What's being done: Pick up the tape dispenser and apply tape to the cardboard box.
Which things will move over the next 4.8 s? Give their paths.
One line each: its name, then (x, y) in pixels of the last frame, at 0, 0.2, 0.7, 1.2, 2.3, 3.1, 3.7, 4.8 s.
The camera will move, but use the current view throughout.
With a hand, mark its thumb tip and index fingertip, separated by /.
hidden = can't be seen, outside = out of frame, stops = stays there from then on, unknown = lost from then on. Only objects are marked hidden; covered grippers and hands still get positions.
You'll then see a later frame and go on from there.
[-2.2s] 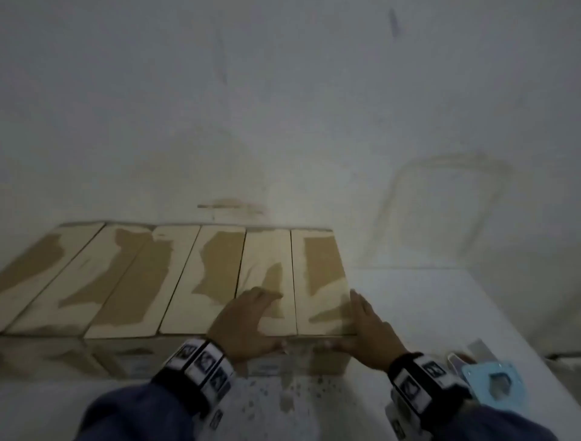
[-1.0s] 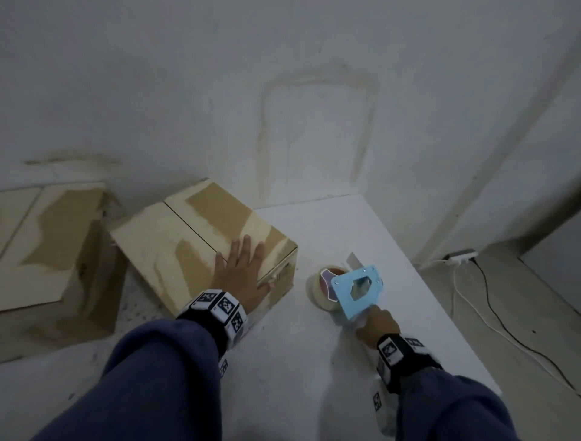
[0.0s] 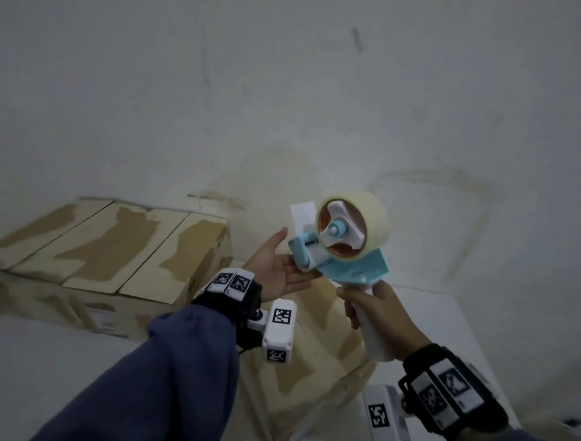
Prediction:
light blue tape dispenser: (345, 253) (323, 249) (300, 246) (294, 244) (283, 255) (266, 258) (317, 317) (357, 329)
small cardboard box with white label: (309, 350) (309, 350) (309, 350) (309, 350) (309, 350) (303, 344) (301, 340) (278, 304)
left hand: (291, 230)/(313, 265) (285, 236)/(301, 261) (278, 240)/(289, 266) (274, 264)/(280, 263) (254, 261)/(258, 260) (255, 272)/(254, 276) (266, 272)/(262, 259) (317, 353)/(276, 290)
right hand: (338, 292)/(345, 298) (325, 294)/(330, 298) (310, 296)/(312, 293) (308, 292)/(308, 293) (298, 304)/(306, 312) (287, 299)/(291, 304) (326, 366)/(332, 374) (351, 364)/(367, 380)

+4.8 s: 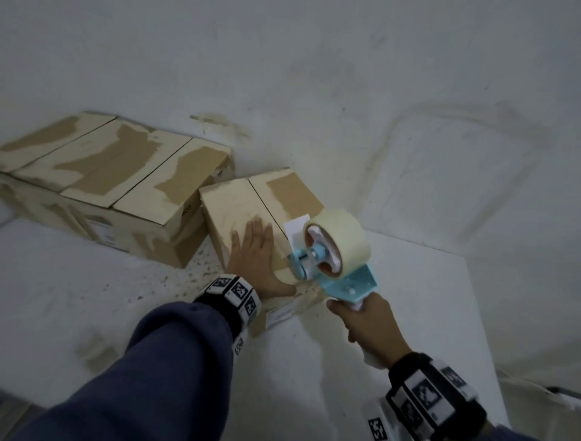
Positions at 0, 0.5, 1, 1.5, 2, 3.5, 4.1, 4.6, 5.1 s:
light blue tape dispenser: (333, 266) (337, 269) (363, 315) (349, 309) (355, 315) (317, 222) (312, 263) (305, 269) (299, 275)
small cardboard box with white label: (270, 238) (275, 241) (283, 241) (282, 235) (282, 235) (315, 249) stops
left hand: (300, 289)/(269, 224) (299, 287)/(309, 243) (305, 291)/(309, 248) (313, 275)/(307, 241) (317, 278)/(306, 240) (274, 215)/(282, 229) (225, 212)/(216, 199) (232, 223)/(227, 219) (230, 228)/(221, 233)
right hand: (331, 302)/(344, 319) (339, 318)/(342, 315) (359, 363)/(366, 359) (349, 355)/(354, 350) (346, 356)/(356, 356) (307, 269)/(315, 263) (302, 301)/(311, 286) unknown

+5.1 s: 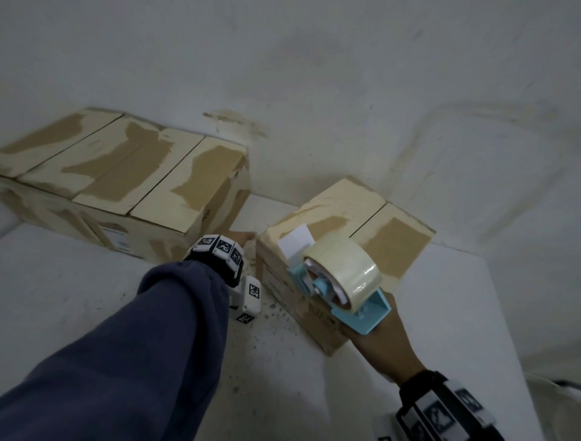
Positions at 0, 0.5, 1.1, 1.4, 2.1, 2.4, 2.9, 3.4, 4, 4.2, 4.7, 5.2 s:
light blue tape dispenser: (340, 290) (334, 279) (397, 350) (391, 344) (410, 362) (402, 361) (394, 358) (418, 348) (418, 277) (434, 261) (451, 257) (469, 272)
small cardboard box with white label: (341, 251) (342, 253) (347, 251) (345, 250) (343, 250) (341, 247) (338, 246) (336, 243) (315, 265) (312, 270) (332, 285) (332, 285)
left hand: (253, 234)/(242, 238) (281, 248)/(273, 224) (311, 277)/(273, 223) (319, 286)/(308, 253) (353, 323)/(323, 271) (344, 318)/(322, 268) (339, 323)/(323, 279) (356, 328)/(324, 280) (267, 324)/(281, 271) (263, 314)/(271, 267) (392, 231)/(394, 243) (397, 194)/(400, 196)
right hand: (333, 311)/(346, 307) (328, 321)/(335, 304) (405, 414)/(402, 392) (401, 406)/(399, 385) (429, 419)/(432, 410) (417, 414)/(421, 409) (399, 403)/(405, 394) (419, 400)/(431, 398) (396, 326)/(411, 335) (406, 309)/(417, 317) (415, 296)/(425, 297) (428, 302)/(437, 302)

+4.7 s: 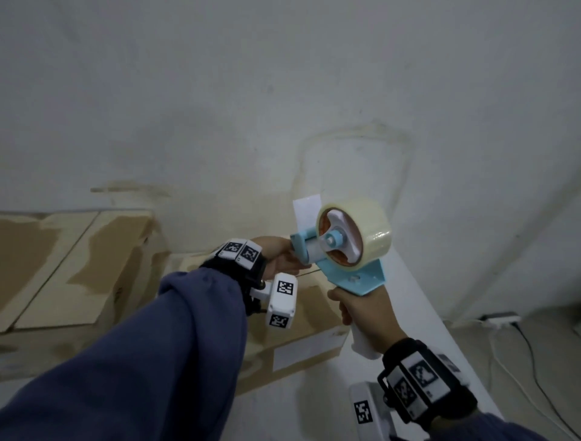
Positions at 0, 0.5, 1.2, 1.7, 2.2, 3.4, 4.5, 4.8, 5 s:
light blue tape dispenser: (346, 255) (366, 267) (352, 267) (348, 264) (360, 273) (338, 272) (375, 316) (364, 313) (362, 316)
small cardboard box with white label: (272, 318) (272, 318) (278, 315) (275, 309) (276, 313) (235, 286) (243, 277) stops
left hand: (300, 248)/(305, 258) (299, 214)/(302, 215) (298, 235)/(289, 236) (321, 240)/(307, 239) (310, 245)/(296, 248) (324, 302)/(298, 257) (326, 293)/(329, 261) (328, 281)/(330, 260) (327, 283)/(330, 261)
right hand: (331, 297)/(338, 295) (345, 297)/(351, 295) (336, 288)/(342, 285) (336, 283)/(343, 281) (350, 303)/(353, 303) (335, 310)/(340, 307) (374, 360)/(379, 358) (359, 358)/(366, 357) (354, 357)/(364, 357)

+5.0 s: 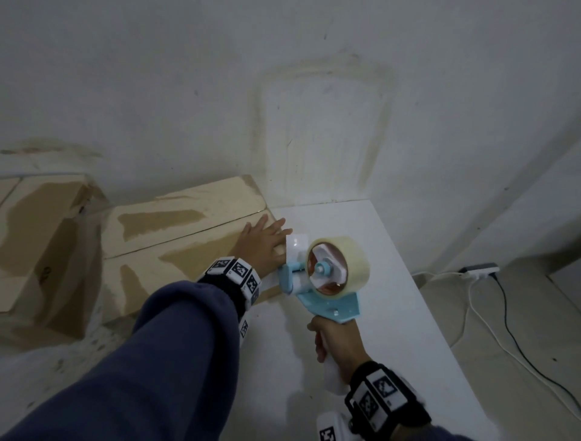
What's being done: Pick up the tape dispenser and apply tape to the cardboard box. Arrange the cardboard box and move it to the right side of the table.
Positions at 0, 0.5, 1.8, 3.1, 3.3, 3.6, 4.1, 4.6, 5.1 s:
light blue tape dispenser: (327, 284) (345, 302) (278, 375) (285, 364) stops
small cardboard box with white label: (191, 247) (194, 246) (207, 250) (200, 262) (203, 263) (209, 261) stops
left hand: (286, 252)/(292, 227) (295, 255)/(291, 235) (261, 293)/(262, 244) (121, 267)/(121, 252) (122, 263)/(123, 237) (127, 259)/(133, 231) (132, 215)/(139, 220) (137, 218)/(130, 217) (130, 214)/(135, 213)
right hand: (311, 330)/(321, 332) (338, 347)/(350, 345) (308, 352)/(285, 332) (293, 261)/(293, 243) (291, 258)/(287, 245) (284, 238)/(280, 226) (285, 209)/(281, 216) (287, 220)/(276, 211) (297, 223)/(284, 221)

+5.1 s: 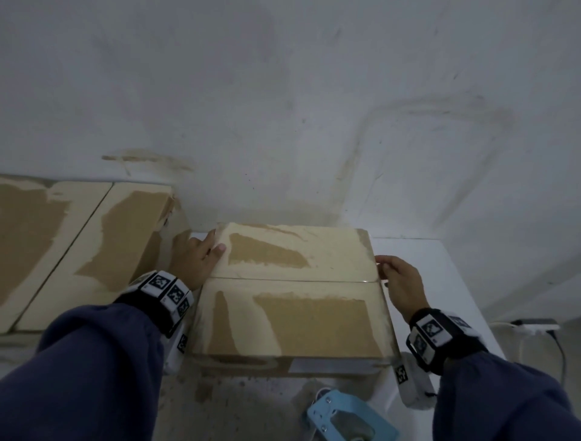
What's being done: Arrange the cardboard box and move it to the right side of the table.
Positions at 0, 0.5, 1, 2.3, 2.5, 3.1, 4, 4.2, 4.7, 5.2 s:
small cardboard box with white label: (293, 296) (293, 295) (295, 294) (294, 295) (295, 295) (296, 279) (294, 274) (292, 278) stops
left hand: (224, 238)/(216, 231) (236, 251)/(217, 220) (225, 227)/(224, 209) (235, 235)/(225, 235) (235, 237)/(225, 228) (229, 259)/(218, 239) (209, 277)/(212, 260) (210, 285)/(205, 268) (205, 321)/(199, 306) (194, 321)/(183, 336)
right hand: (387, 267)/(373, 262) (380, 271)/(366, 237) (367, 236)/(368, 225) (362, 247)/(355, 235) (366, 249)/(360, 241) (366, 252)/(358, 243) (371, 287)/(371, 269) (360, 308)/(378, 270) (375, 320)/(382, 296) (386, 324)/(395, 327)

